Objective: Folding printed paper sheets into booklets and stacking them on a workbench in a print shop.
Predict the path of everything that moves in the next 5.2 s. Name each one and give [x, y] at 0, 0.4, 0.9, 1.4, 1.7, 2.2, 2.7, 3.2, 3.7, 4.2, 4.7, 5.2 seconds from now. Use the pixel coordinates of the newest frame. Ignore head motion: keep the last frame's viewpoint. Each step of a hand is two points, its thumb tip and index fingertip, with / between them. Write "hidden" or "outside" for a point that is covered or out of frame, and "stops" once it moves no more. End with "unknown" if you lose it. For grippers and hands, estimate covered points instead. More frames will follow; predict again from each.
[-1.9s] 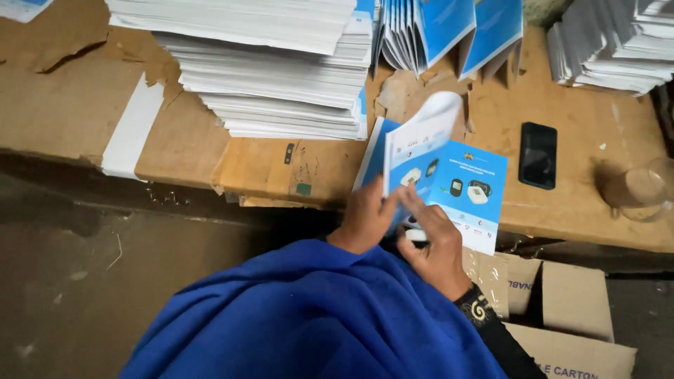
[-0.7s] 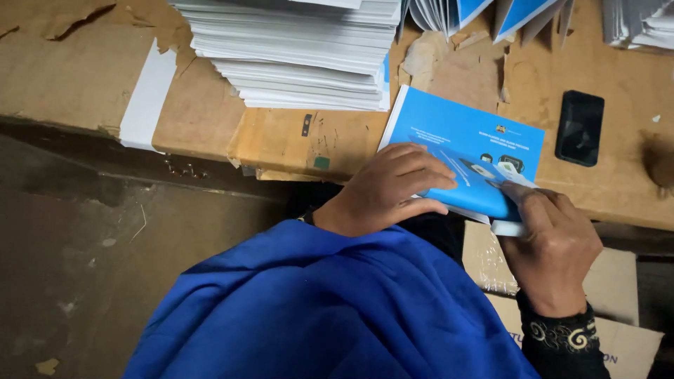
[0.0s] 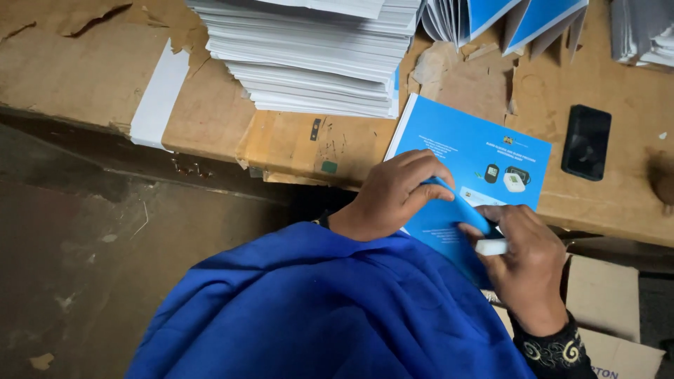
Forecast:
white plastic folding tool: [492, 247] [554, 212] [504, 148] [477, 146] [479, 146] [482, 186] [452, 127] [501, 210] [500, 196] outside [503, 2] [527, 184]
blue printed paper booklet: [455, 223] [465, 213] [449, 174] [445, 174] [442, 171] [440, 164] [444, 162] [445, 165] [439, 179] outside outside outside
blue printed paper booklet: [472, 158] [472, 158] [472, 158] [472, 158] [472, 158] [472, 158] [472, 158] [472, 158] [472, 158] [472, 158] [472, 158] [446, 142]
left hand: [453, 190]/[447, 189] [412, 170]/[416, 163] [407, 137]/[412, 128] [424, 163]/[438, 146] [453, 193]/[438, 142] [450, 189]/[441, 138] [450, 186]/[441, 134] [448, 187]/[439, 138] [438, 189]/[436, 141] [397, 150]/[387, 134] [400, 156]/[390, 133] [398, 152]/[397, 139]
right hand: [467, 229]/[476, 215] [505, 200]/[519, 195] [472, 154]/[486, 148] [451, 152]/[481, 142] [477, 148]/[475, 140] [489, 188]/[481, 185] [453, 126]/[452, 128] [503, 214]/[501, 211] [475, 198]/[485, 193] outside [481, 7]/outside [508, 181]/[523, 168]

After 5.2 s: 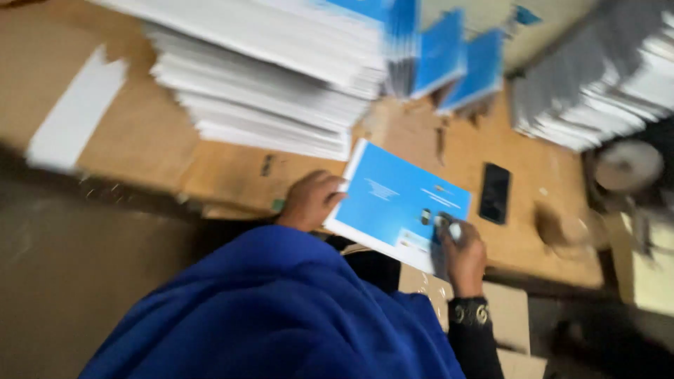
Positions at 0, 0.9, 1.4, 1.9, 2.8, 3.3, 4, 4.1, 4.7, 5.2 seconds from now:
white plastic folding tool: [454, 231] [444, 265] [436, 230] [438, 231] [427, 289] [570, 302] [491, 264] [487, 265] [410, 272] [483, 294]
blue printed paper booklet: [400, 205] [428, 219] [449, 234] [445, 235] [412, 246] [485, 229] [458, 231] [459, 225] [449, 205] [419, 245]
left hand: [345, 195]/[345, 183] [353, 186]/[353, 171] [407, 214]/[409, 196] [408, 225]/[417, 208] [403, 246]/[401, 242] [389, 164]/[390, 143] [381, 205]/[365, 192] [384, 203]/[367, 194] [400, 236]/[397, 227] [379, 232]/[388, 217]
right hand: [439, 227]/[451, 216] [419, 272]/[440, 250] [424, 224]/[416, 217] [417, 230]/[413, 226] [394, 302]/[405, 262] [530, 284]/[545, 283] [466, 249]/[474, 256] [464, 249]/[471, 257] [388, 259]/[410, 232] [469, 268]/[473, 248]

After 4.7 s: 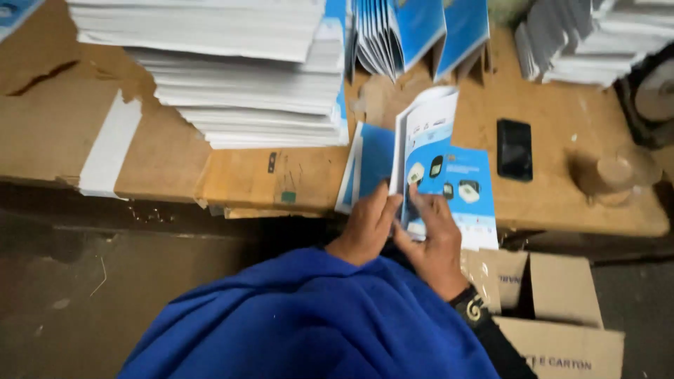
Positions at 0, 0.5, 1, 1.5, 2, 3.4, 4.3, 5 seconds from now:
white plastic folding tool: [415, 231] [484, 234] [465, 231] [456, 240] [432, 242] [434, 156] [544, 184] [442, 199]
blue printed paper booklet: [423, 147] [415, 198] [423, 196] [411, 206] [395, 216] [401, 183] [403, 189] [399, 179]
left hand: [400, 198]/[399, 191] [383, 200]/[393, 186] [380, 205]/[375, 157] [397, 224]/[396, 207] [382, 204]/[377, 206] [372, 145]/[375, 146] [410, 194]/[407, 155] [414, 199]/[401, 152]
right hand: [392, 222]/[408, 191] [466, 212]/[465, 191] [456, 221]/[454, 199] [448, 220]/[444, 204] [407, 230]/[415, 208] [410, 165]/[433, 162] [551, 175]/[548, 158] [447, 198]/[443, 198]

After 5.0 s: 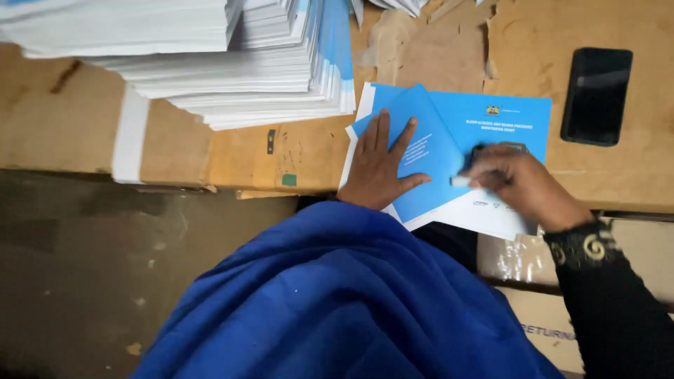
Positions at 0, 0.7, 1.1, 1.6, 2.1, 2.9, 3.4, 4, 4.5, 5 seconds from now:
white plastic folding tool: [463, 181] [425, 111] [477, 189] [487, 164] [456, 276] [497, 230] outside [520, 88] [541, 203] [539, 200]
blue printed paper booklet: [411, 156] [414, 155] [412, 151] [407, 155] [394, 156] [417, 126] outside outside hidden hidden
blue printed paper booklet: [474, 142] [474, 142] [474, 142] [474, 142] [474, 142] [474, 142] [474, 142] [474, 142] [440, 156] [446, 156]
left hand: [430, 179]/[412, 121] [432, 177]/[413, 118] [432, 173]/[413, 117] [427, 169]/[403, 115] [380, 154]/[323, 84] [327, 138]/[321, 99] [323, 146]/[317, 115] [333, 150]/[335, 133] [353, 165]/[352, 142] [344, 163]/[349, 134]
right hand: [471, 181]/[464, 181] [430, 106]/[431, 113] [489, 185]/[484, 190] [466, 181]/[488, 173] [430, 231]/[443, 240] [465, 192]/[473, 192] outside [490, 95]/[503, 79] [513, 202]/[527, 191] [510, 202]/[524, 188]

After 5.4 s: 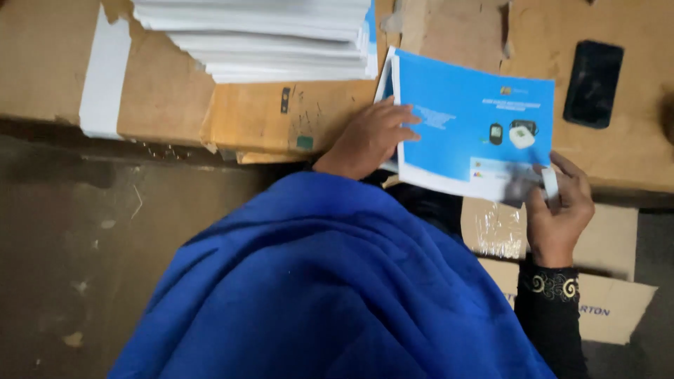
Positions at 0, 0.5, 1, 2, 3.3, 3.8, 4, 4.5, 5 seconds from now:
white plastic folding tool: [550, 183] [451, 151] [449, 137] [455, 139] [589, 163] [551, 171] [477, 184] [503, 207] [477, 209]
blue printed paper booklet: [474, 126] [487, 115] [487, 115] [481, 118] [511, 124] [514, 100] [494, 101] [426, 114] [426, 156]
left hand: [392, 142]/[417, 137] [425, 176]/[413, 124] [419, 168]/[427, 135] [415, 168]/[428, 131] [414, 104]/[406, 67] [400, 110]/[395, 95] [431, 148]/[421, 138] [394, 113]/[392, 89] [346, 106]/[354, 66]
right hand: [539, 188]/[538, 165] [434, 152]/[432, 146] [418, 141]/[429, 144] [440, 149]/[443, 159] [538, 155]/[555, 154] [534, 159]/[543, 166] [451, 175]/[467, 164] [482, 194]/[473, 155] [458, 180]/[466, 153]

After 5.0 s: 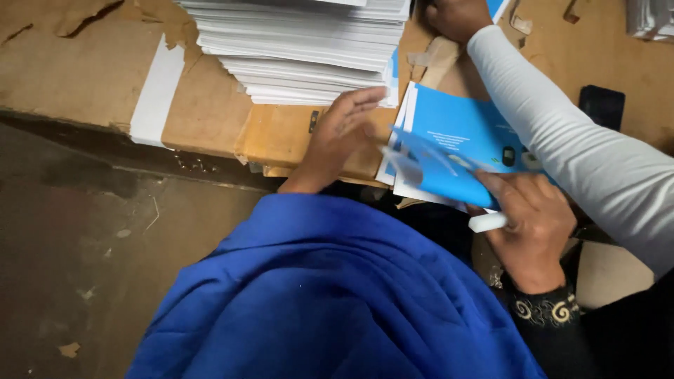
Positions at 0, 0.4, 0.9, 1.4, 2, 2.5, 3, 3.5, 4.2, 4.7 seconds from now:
white plastic folding tool: [489, 222] [485, 231] [477, 242] [565, 211] [483, 132] [488, 131] [487, 191] [456, 101] [503, 193] [498, 185]
blue printed paper booklet: [442, 172] [453, 176] [444, 196] [470, 196] [448, 153] [442, 158] [443, 153] [444, 156] stops
left hand: [374, 124]/[383, 92] [430, 203]/[437, 177] [431, 185]/[430, 188] [410, 151]/[417, 144] [408, 112]/[413, 108] [458, 180]/[446, 130] [457, 177]/[446, 128] [454, 176]/[447, 127] [456, 179]/[446, 130] [450, 178]/[444, 130]
right hand: [471, 195]/[479, 172] [479, 203]/[483, 178] [447, 215]/[463, 184] [504, 192]/[525, 191] [455, 141]/[484, 130] [473, 128]/[483, 113] [492, 196]/[490, 191] [463, 104]/[463, 100] [507, 193]/[504, 186] [457, 191]/[476, 178]

